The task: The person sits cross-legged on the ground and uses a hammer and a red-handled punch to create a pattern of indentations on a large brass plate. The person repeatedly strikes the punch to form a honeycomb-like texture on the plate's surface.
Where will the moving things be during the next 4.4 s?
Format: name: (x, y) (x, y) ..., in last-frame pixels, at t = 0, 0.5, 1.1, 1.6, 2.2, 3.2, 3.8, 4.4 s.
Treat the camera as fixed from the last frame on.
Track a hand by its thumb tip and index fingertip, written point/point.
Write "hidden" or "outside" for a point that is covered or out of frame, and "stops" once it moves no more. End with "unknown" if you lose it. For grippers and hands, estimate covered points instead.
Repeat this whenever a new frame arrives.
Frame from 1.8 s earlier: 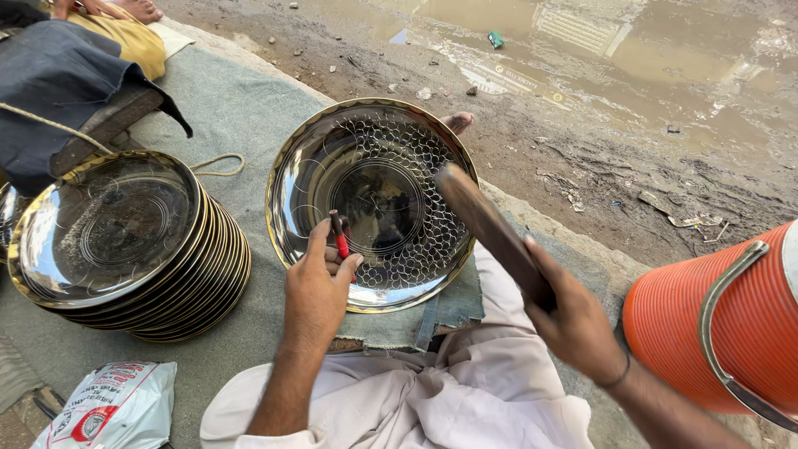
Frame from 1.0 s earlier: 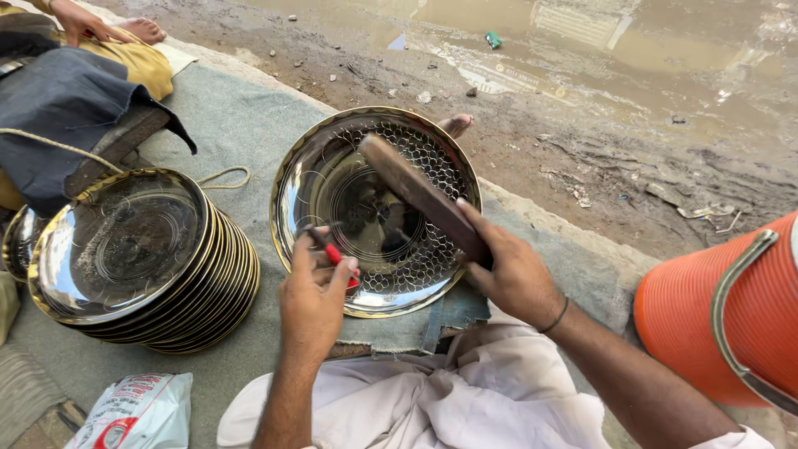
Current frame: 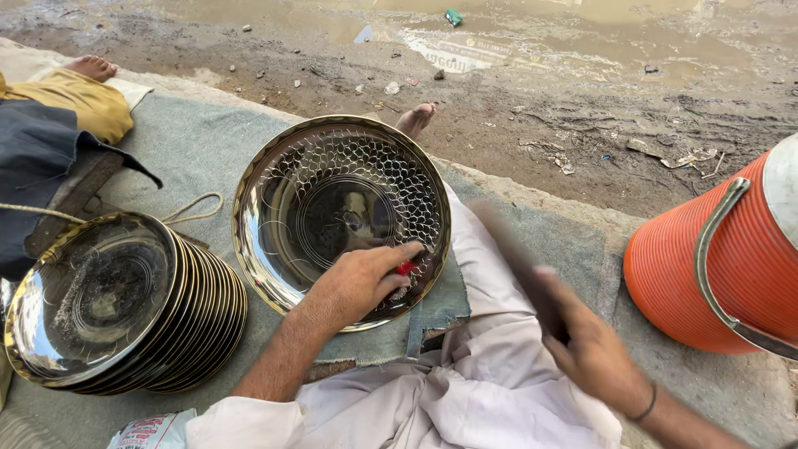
wooden hammer stick: (530, 281) (351, 157) (476, 188) (534, 328) (570, 288) (456, 189) (523, 294) (546, 282)
red-handled punch: (407, 266) (345, 271) (381, 252) (410, 292) (413, 276) (356, 260) (404, 275) (410, 278)
left hand: (408, 279)/(421, 242) (363, 272)/(328, 257) (396, 268)/(376, 232) (408, 306)/(425, 275) (409, 289)/(427, 258) (374, 265)/(345, 242) (409, 290)/(414, 249) (409, 291)/(424, 261)
right hand: (540, 332)/(544, 267) (412, 198)/(359, 130) (524, 239)/(485, 169) (554, 372)/(551, 308) (560, 348)/(574, 283) (465, 190)/(407, 151) (560, 345)/(539, 267) (553, 330)/(570, 258)

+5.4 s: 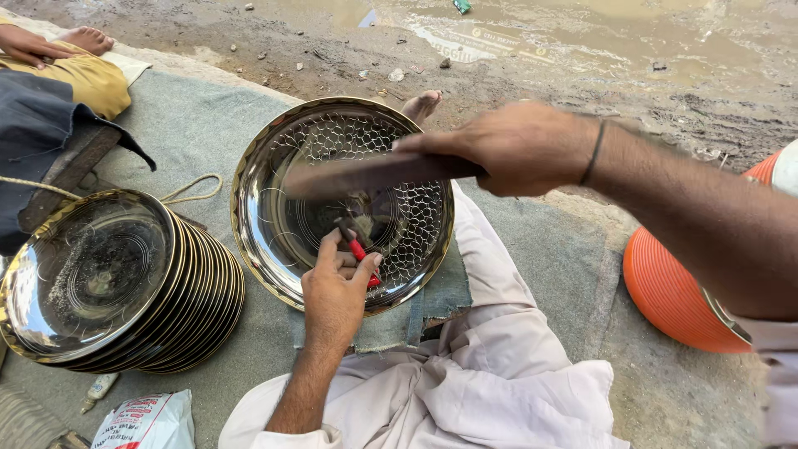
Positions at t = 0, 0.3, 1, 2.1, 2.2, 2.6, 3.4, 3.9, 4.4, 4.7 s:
wooden hammer stick: (430, 166) (507, 218) (511, 230) (495, 186) (516, 196) (542, 224) (385, 157) (486, 173) (539, 268) (530, 280)
red-handled punch: (357, 249) (395, 246) (400, 246) (375, 232) (395, 236) (400, 245) (344, 255) (359, 240) (404, 247) (409, 254)
left hand: (375, 257)/(352, 235) (403, 265)/(393, 225) (406, 261)/(407, 216) (392, 242)/(372, 204) (403, 253)/(398, 206) (405, 257)/(412, 216) (363, 252)/(332, 239) (376, 250)/(350, 229) (404, 265)/(417, 225) (407, 270)/(426, 235)
right hand: (484, 164)/(409, 145) (552, 245)/(492, 185) (559, 274)/(532, 210) (541, 228)/(486, 156) (549, 248)/(522, 174) (542, 276)/(559, 203) (415, 147)/(320, 151) (516, 168)/(448, 156) (543, 325)/(556, 258) (549, 328)/(554, 263)

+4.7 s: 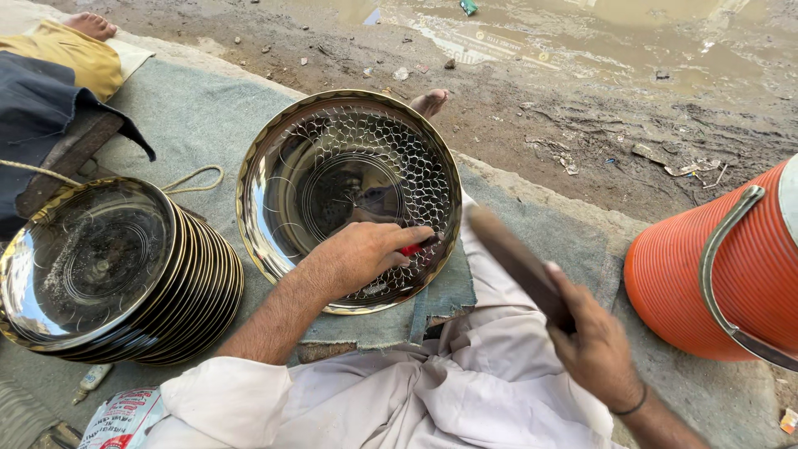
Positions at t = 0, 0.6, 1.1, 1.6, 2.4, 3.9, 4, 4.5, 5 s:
wooden hammer stick: (530, 278) (544, 295) (565, 279) (512, 260) (449, 170) (509, 262) (507, 270) (529, 283) (571, 232)
red-handled punch: (410, 248) (404, 237) (410, 250) (401, 239) (327, 240) (395, 228) (393, 225) (380, 221) (413, 211)
left hand: (408, 264)/(428, 229) (405, 254)/(423, 221) (402, 255)/(429, 238) (396, 251)/(413, 221) (346, 239)/(323, 227) (393, 246)/(408, 203) (394, 241)/(407, 198) (385, 228)/(397, 199) (414, 227)/(422, 185)
right hand: (548, 326)/(555, 261) (548, 342)/(570, 285) (550, 323)/(585, 272) (542, 303)/(537, 250) (495, 170)/(434, 154) (509, 312)/(512, 262) (512, 310)/(515, 262) (525, 316)/(528, 270) (554, 291)/(560, 235)

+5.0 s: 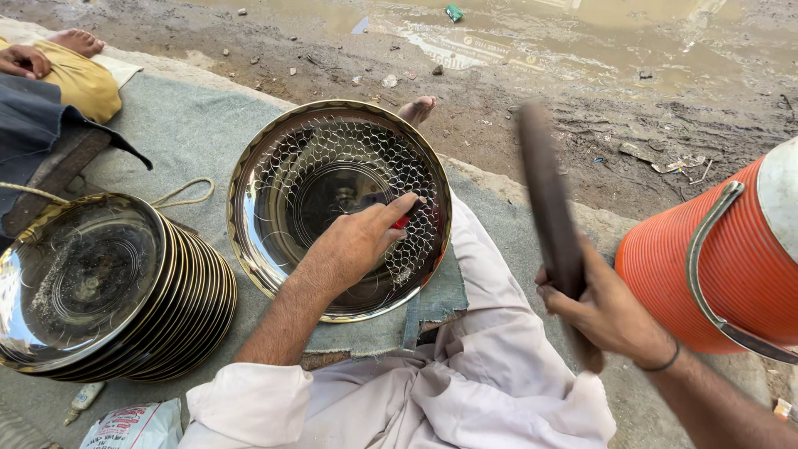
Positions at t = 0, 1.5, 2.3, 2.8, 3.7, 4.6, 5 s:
wooden hammer stick: (559, 237) (519, 196) (509, 251) (442, 174) (479, 173) (523, 232) (429, 181)
red-handled punch: (401, 221) (399, 216) (409, 233) (353, 235) (375, 225) (396, 234) (355, 237)
left hand: (403, 237)/(410, 195) (407, 233)/(402, 187) (404, 247)/(419, 213) (369, 242)/(343, 212) (387, 237)/(371, 199) (398, 251)/(401, 209) (371, 247)/(348, 222)
right hand: (544, 297)/(549, 241) (550, 258)/(528, 169) (535, 302)/(533, 235) (472, 192)/(393, 131) (518, 224)/(467, 147) (542, 290)/(528, 216) (467, 193)/(397, 142)

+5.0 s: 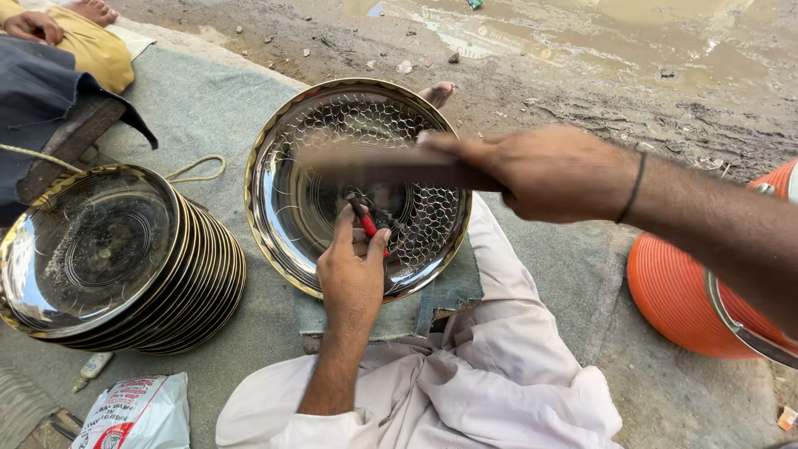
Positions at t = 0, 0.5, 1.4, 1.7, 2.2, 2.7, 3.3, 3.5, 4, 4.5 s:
wooden hammer stick: (449, 168) (448, 158) (558, 272) (493, 189) (467, 142) (500, 172) (533, 290) (496, 233) (414, 151) (482, 172)
red-handled punch: (368, 223) (382, 222) (421, 243) (389, 228) (374, 230) (399, 225) (419, 257) (400, 237) (361, 239) (396, 225)
left hand: (383, 234)/(362, 208) (395, 235)/(372, 198) (421, 260)/(435, 224) (398, 245)/(384, 206) (390, 237)/(370, 206) (411, 242)/(396, 200) (414, 273)/(435, 244) (407, 253)/(405, 214) (383, 249)/(361, 242) (408, 246)/(391, 200)
right hand: (487, 182)/(420, 127) (508, 156)/(448, 130) (564, 326)/(565, 258) (537, 225)/(496, 165) (480, 148)/(407, 112) (548, 229)/(511, 161) (550, 332)/(566, 272) (541, 276)/(530, 203) (470, 184)/(396, 136) (532, 196)/(478, 145)

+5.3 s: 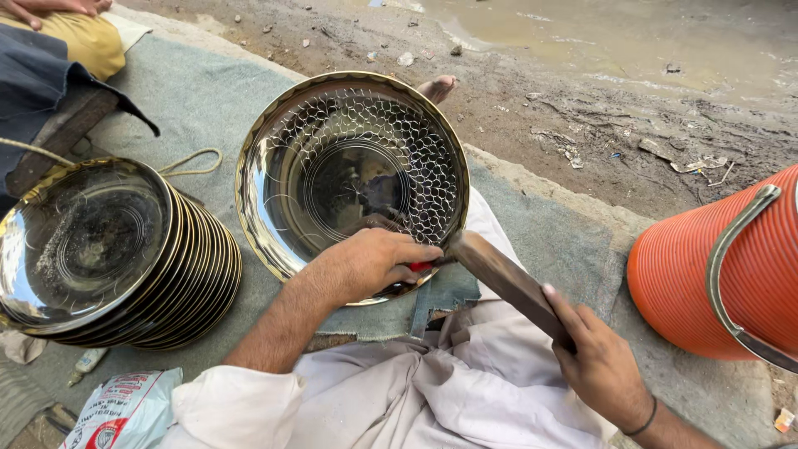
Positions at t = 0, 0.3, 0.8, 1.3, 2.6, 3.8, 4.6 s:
wooden hammer stick: (524, 294) (531, 262) (430, 136) (525, 164) (492, 112) (524, 230) (400, 130)
red-handled punch: (424, 264) (410, 245) (360, 238) (403, 232) (329, 246) (388, 239) (350, 236)
left hand: (414, 278)/(441, 255) (418, 263)/(428, 219) (382, 250)/(356, 230) (412, 256)/(405, 205) (347, 254)/(324, 228) (395, 260)/(394, 212) (366, 245)/(336, 218)
right hand: (549, 349)/(552, 282) (542, 312)/(553, 246) (489, 183)/(422, 132) (531, 231)/(515, 150) (474, 180)/(522, 112) (525, 289)/(519, 238) (457, 184)/(401, 105)

